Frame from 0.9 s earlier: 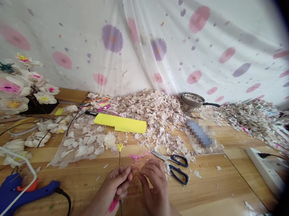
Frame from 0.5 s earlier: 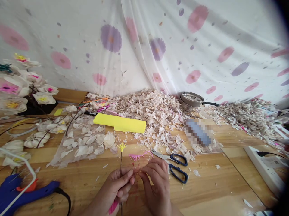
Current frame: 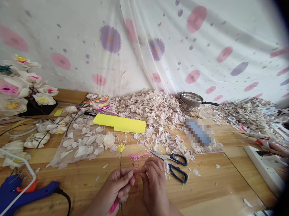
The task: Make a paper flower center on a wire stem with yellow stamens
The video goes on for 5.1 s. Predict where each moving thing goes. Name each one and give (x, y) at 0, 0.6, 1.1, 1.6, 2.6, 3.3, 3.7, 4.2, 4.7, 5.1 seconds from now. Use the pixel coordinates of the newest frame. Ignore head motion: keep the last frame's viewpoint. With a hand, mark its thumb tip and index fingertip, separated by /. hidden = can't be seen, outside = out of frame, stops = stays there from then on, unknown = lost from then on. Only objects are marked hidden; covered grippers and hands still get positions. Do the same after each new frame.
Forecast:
wire stem with yellow stamens: (121, 165) (116, 161) (108, 165) (114, 169) (115, 161) (116, 171) (117, 169) (118, 169) (117, 168) (115, 164)
left hand: (135, 174)/(133, 178) (130, 167)/(129, 170) (121, 158)/(121, 167) (133, 170)/(131, 167) (128, 162)/(129, 170) (134, 170)/(134, 170) (131, 167)/(130, 175) (132, 168)/(133, 171) (132, 168)/(131, 171) (130, 162)/(128, 166)
right hand: (144, 169)/(140, 176) (143, 188)/(141, 192) (142, 166)/(146, 162) (137, 167)/(144, 167) (139, 176)/(141, 176) (139, 171)/(144, 169) (135, 177)/(135, 176) (140, 174)/(136, 175) (135, 180)/(129, 177) (139, 182)/(133, 181)

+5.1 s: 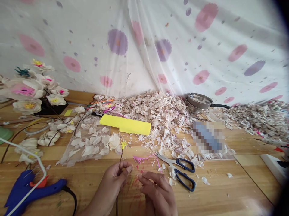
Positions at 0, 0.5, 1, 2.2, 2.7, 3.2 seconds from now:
wire stem with yellow stamens: (120, 166) (126, 168) (124, 169) (106, 169) (104, 177) (110, 179)
pink fringed paper strip: (140, 159) (140, 159) (140, 159) (138, 159) (123, 177) (131, 171)
left hand: (135, 165)/(132, 169) (138, 172)/(135, 178) (138, 174)/(139, 175) (116, 151)/(121, 147) (114, 153)/(118, 148) (121, 158)/(125, 154)
right hand: (144, 187)/(138, 186) (141, 179)/(138, 175) (153, 173)/(149, 181) (140, 153)/(141, 158) (135, 171)/(129, 173) (177, 163)/(175, 159)

